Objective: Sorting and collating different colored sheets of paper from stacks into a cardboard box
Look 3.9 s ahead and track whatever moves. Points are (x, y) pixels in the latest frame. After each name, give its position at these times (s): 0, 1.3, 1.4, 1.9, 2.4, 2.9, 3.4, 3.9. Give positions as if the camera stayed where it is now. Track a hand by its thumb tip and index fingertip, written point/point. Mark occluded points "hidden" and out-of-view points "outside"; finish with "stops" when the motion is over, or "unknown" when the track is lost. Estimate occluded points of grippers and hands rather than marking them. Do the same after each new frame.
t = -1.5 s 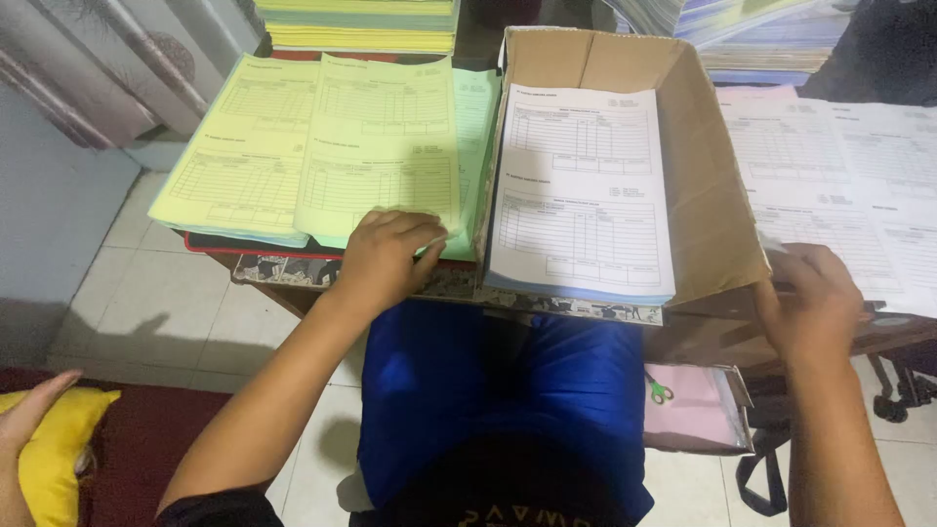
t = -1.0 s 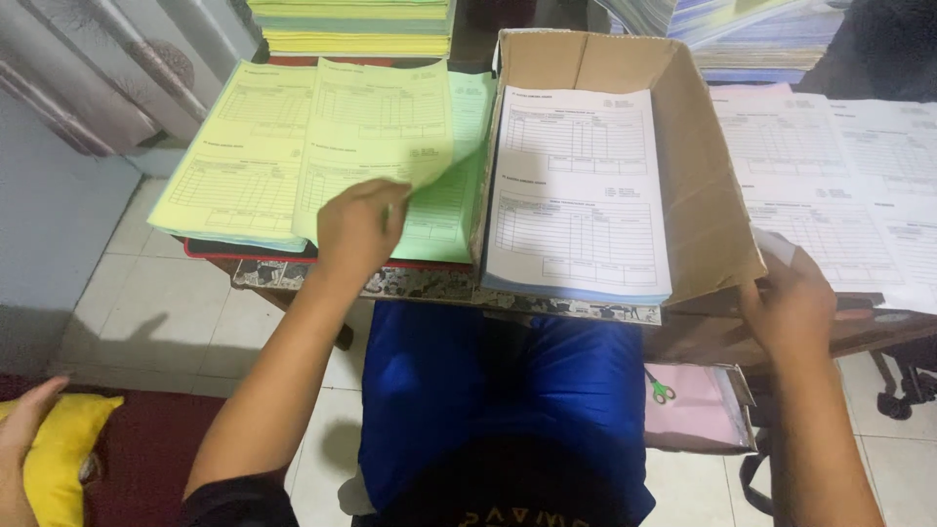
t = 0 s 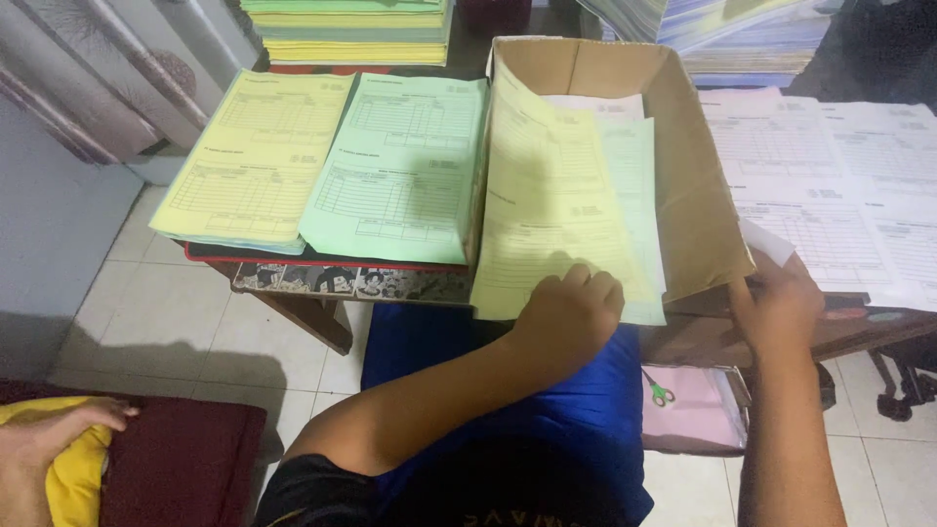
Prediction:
yellow and green forms: (559, 205) (574, 192) (572, 191) (573, 190) (573, 190) hidden hidden hidden
white and pink forms: (783, 193) (784, 192) (784, 192) (784, 189) (666, 192) (582, 205) (576, 206) (573, 193)
left hand: (604, 305)/(601, 310) (609, 306)/(603, 290) (603, 298)/(604, 283) (461, 208)/(455, 185) (460, 199)/(469, 186) (482, 220)/(475, 197) (484, 225)/(476, 199) (472, 239)/(474, 209)
right hand: (733, 262)/(742, 237) (733, 259)/(740, 239) (735, 259)/(738, 240) (763, 239)/(769, 257) (604, 288)/(592, 244) (526, 273)/(520, 248) (497, 316)/(498, 285) (562, 336)/(563, 314)

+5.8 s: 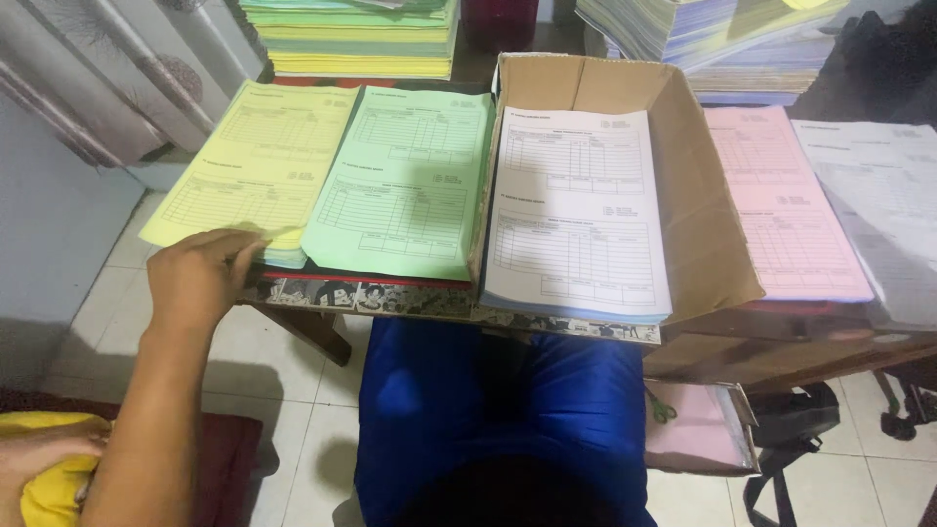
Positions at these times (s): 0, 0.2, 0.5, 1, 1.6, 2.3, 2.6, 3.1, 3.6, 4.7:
yellow form sheet: (256, 164) (256, 165) (255, 162) (257, 164) (264, 152) (374, 192) (381, 188) (379, 190) (377, 190) (526, 200)
green form sheet: (401, 180) (401, 180) (401, 180) (401, 180) (401, 180) (401, 180) (401, 180) (472, 168) (473, 169) (543, 195)
white form sheet: hidden (883, 211) (820, 217) (809, 229) (811, 227) (799, 226) (803, 227) (807, 228) (804, 228) (799, 229)
pink form sheet: (783, 202) (783, 202) (783, 202) (783, 202) (783, 202) (783, 202) (783, 202) (783, 202) (748, 117) (752, 122)
left hand: (254, 242)/(255, 238) (259, 242)/(256, 239) (250, 244)/(256, 221) (252, 241)/(250, 239) (200, 189)/(200, 186) (419, 275)/(440, 253) (448, 279)/(447, 250) (433, 255)/(435, 244) (432, 249)/(427, 245) (590, 320)/(586, 337)

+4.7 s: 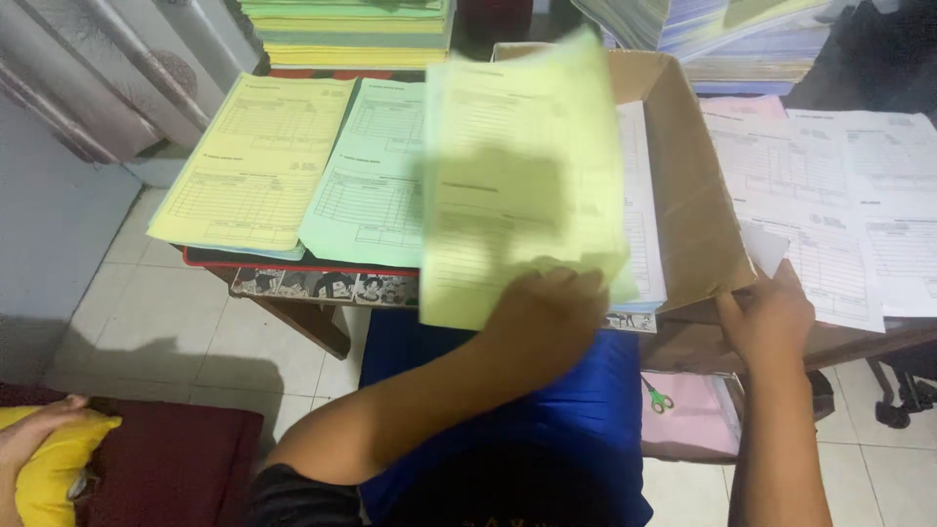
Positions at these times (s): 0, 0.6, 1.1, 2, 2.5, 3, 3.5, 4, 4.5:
yellow form sheet: (520, 190) (577, 214) (575, 201) (495, 257) (495, 257) (495, 257) hidden hidden hidden
white form sheet: (791, 217) (795, 219) (794, 219) (696, 174) (601, 190) (576, 216) (573, 209) (571, 199) (570, 200)
pink form sheet: (741, 107) (746, 107) (747, 108) (665, 183) (554, 170) (555, 202) (503, 253) hidden hidden
left hand: (583, 309)/(579, 325) (655, 345)/(679, 299) (621, 376)/(622, 332) (446, 182)/(452, 183) (450, 184)/(450, 181) (456, 188)/(451, 180) (475, 215)/(460, 189) (478, 221)/(468, 192) (499, 301)/(475, 249)
right hand: (716, 284)/(731, 269) (717, 282)/(728, 258) (719, 286)/(734, 257) (673, 273)/(673, 233) (550, 269)/(537, 247) (528, 263)/(521, 244) (500, 302)/(513, 266) (532, 346)/(531, 307) (673, 311)/(723, 275)

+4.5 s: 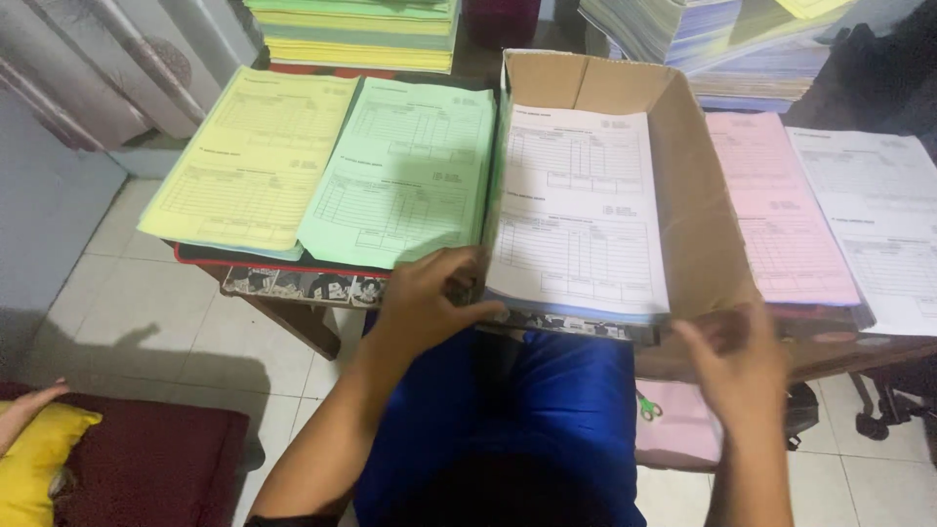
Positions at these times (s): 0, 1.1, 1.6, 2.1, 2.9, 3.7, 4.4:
yellow form sheet: (252, 158) (245, 159) (243, 161) (248, 157) (355, 186) stops
green form sheet: (400, 171) (400, 171) (400, 171) (400, 171) (400, 171) (400, 171) (462, 174)
white form sheet: (877, 227) (867, 224) (871, 218) (876, 212) (787, 229) stops
pink form sheet: (780, 208) (780, 208) (780, 208) (780, 208) (780, 208) (780, 208) (745, 126)
left hand: (502, 311)/(480, 258) (260, 249)/(266, 242) (266, 251)/(257, 243) (237, 224)/(230, 223) (398, 272)/(424, 259) (445, 271)/(445, 254) (427, 247)/(425, 249)
right hand: (675, 325)/(724, 291) (862, 332)/(861, 343) unknown

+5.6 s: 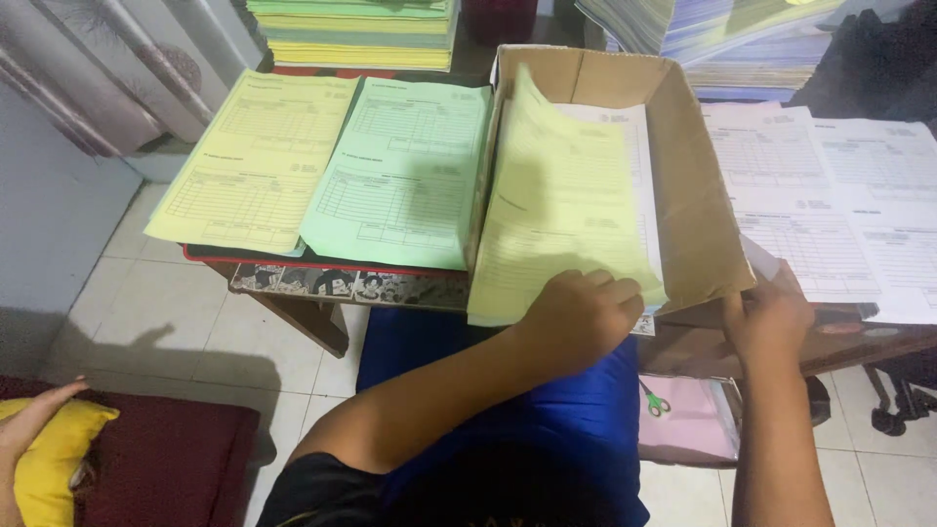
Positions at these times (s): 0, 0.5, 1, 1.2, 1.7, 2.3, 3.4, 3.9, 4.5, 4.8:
yellow form sheet: (561, 212) (580, 196) (575, 201) (574, 201) (576, 202) (576, 202) (576, 202) (576, 202) hidden hidden
white form sheet: (788, 205) (788, 204) (787, 205) (785, 204) (784, 203) (773, 173) (580, 227) (572, 204) stops
pink form sheet: hidden hidden hidden hidden hidden (779, 212) (510, 274) hidden hidden hidden
left hand: (616, 305)/(613, 319) (634, 281)/(629, 296) (639, 291)/(681, 256) (642, 336)/(625, 301) (457, 211)/(413, 168) (452, 224)/(463, 179) (497, 286)/(479, 200) (491, 321)/(484, 195) (498, 313)/(488, 197) (503, 296)/(489, 198)
right hand: (731, 275)/(734, 277) (732, 274)/(737, 258) (730, 276)/(737, 257) (730, 275)/(735, 254) (727, 278)/(731, 256) (810, 231)/(805, 262) (510, 328)/(499, 266) (674, 351)/(711, 339) (636, 313)/(687, 297) (634, 319)/(693, 284)

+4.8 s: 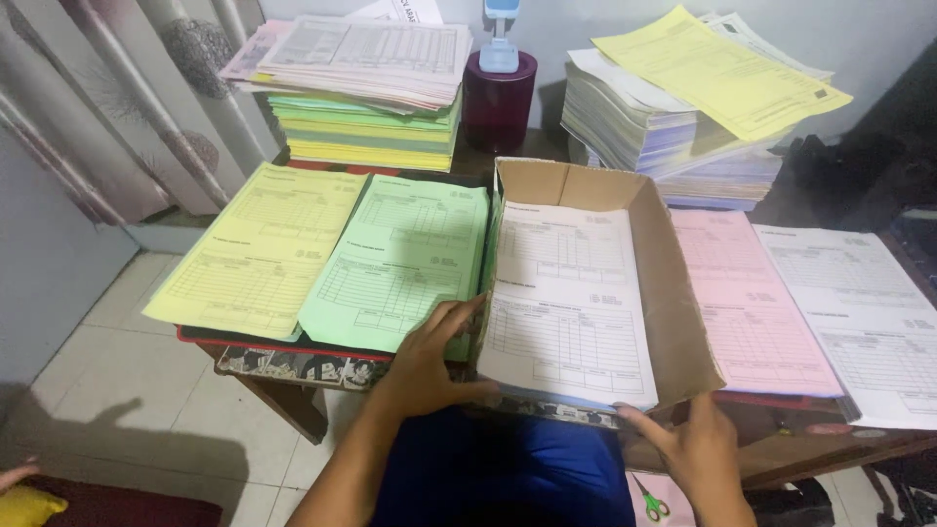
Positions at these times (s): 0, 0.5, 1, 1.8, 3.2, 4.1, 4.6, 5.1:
yellow form sheet: (259, 249) (259, 249) (255, 249) (257, 245) (366, 274) (360, 273) (391, 236) (553, 285)
green form sheet: (397, 262) (397, 262) (397, 262) (397, 262) (397, 262) (452, 267) (434, 225) (472, 264)
white form sheet: (861, 322) (861, 322) (855, 320) (857, 318) (759, 320) stops
left hand: (498, 393)/(485, 295) (493, 393)/(481, 296) (254, 339)/(277, 310) (241, 310)/(237, 308) (420, 346)/(434, 331) (409, 323)/(411, 319) (410, 262)/(409, 257) (599, 396)/(593, 408)
right hand: (627, 417)/(682, 382) (630, 415)/(675, 377) (869, 437)/(860, 399) (925, 402)/(917, 401) (693, 410)/(705, 393) (718, 380)/(724, 385) (699, 391)/(711, 352) (701, 387)/(703, 367)

